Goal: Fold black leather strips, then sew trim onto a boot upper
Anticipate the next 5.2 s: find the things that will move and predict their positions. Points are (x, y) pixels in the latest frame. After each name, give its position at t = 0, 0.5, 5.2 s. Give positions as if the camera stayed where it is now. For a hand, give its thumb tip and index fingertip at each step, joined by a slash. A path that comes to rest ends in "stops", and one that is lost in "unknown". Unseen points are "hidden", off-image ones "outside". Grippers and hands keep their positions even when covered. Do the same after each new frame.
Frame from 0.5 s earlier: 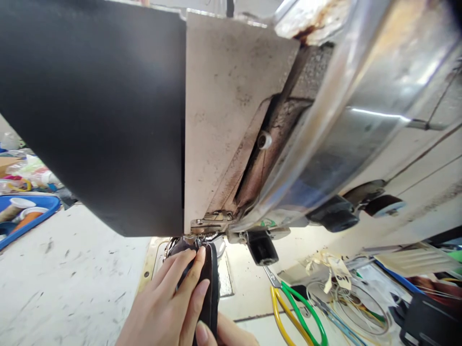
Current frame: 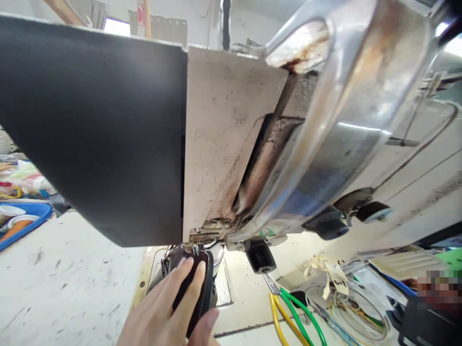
dark leather boot upper: (196, 288) (178, 305) (170, 313)
left hand: (206, 313)/(201, 265) (173, 277)/(194, 265) (165, 286)/(189, 266)

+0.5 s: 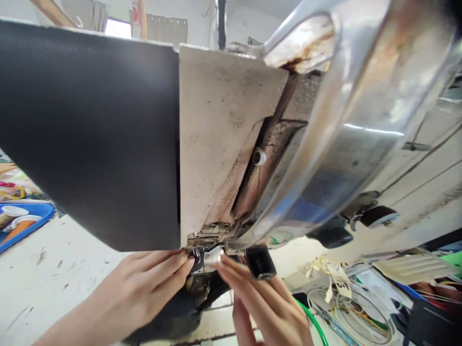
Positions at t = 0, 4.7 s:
dark leather boot upper: (177, 309) (169, 318)
left hand: (172, 281)/(194, 269) (164, 290)/(189, 270)
right hand: (234, 292)/(209, 262) (196, 268)/(189, 287)

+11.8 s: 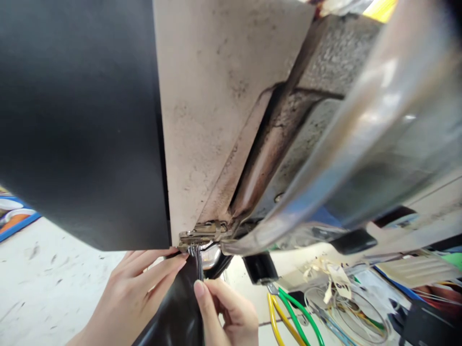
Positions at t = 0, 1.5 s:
dark leather boot upper: (179, 309) (166, 311)
left hand: (173, 266)/(184, 262) outside/(175, 296)
right hand: (199, 282)/(191, 305) (229, 220)/(217, 216)

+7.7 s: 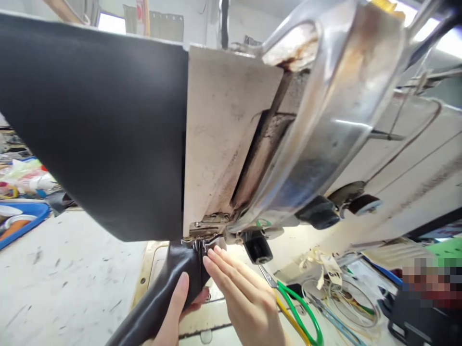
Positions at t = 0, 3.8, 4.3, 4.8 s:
dark leather boot upper: (167, 286) (248, 243) (234, 249) (254, 259)
right hand: (228, 278)/(204, 253) (211, 240)/(212, 233) (238, 250)/(235, 240) (203, 288)/(210, 244)

